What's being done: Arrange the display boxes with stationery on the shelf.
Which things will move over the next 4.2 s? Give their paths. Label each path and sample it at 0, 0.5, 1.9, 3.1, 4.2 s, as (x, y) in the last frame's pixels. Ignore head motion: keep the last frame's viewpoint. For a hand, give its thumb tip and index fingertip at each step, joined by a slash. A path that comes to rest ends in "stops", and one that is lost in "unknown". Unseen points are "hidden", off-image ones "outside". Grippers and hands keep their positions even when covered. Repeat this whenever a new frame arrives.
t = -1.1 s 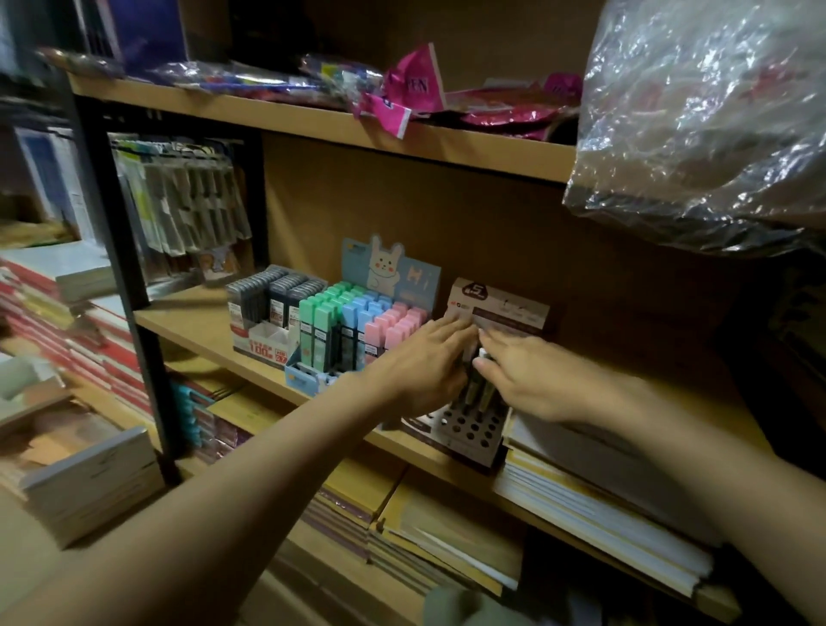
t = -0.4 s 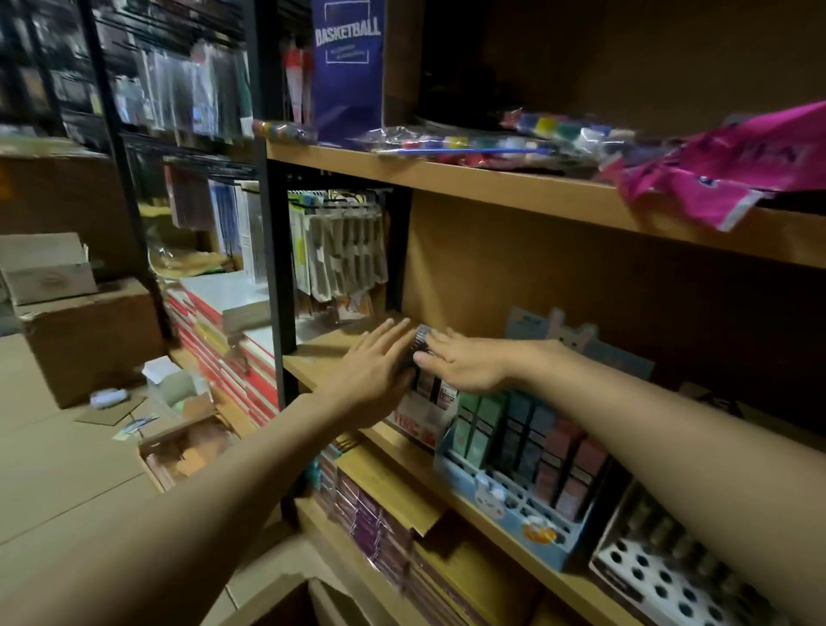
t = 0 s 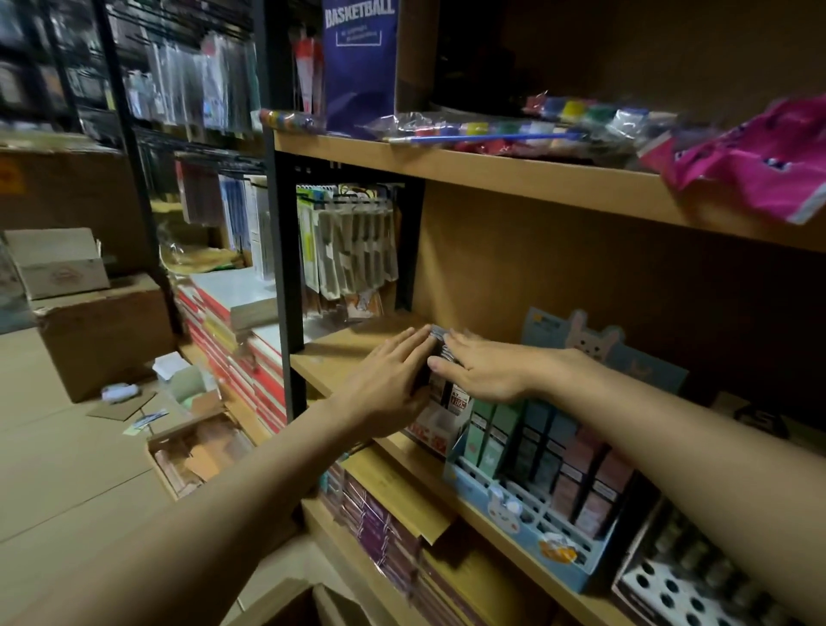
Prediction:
left hand: (433, 381)/(436, 324) (472, 393)/(493, 342) (582, 447)/(580, 379) (577, 417)/(580, 363) (752, 575)/(746, 466)
right hand: (427, 360)/(442, 329) (523, 380)/(503, 335) (606, 480)/(589, 395) (681, 454)/(644, 415) (763, 589)/(750, 470)

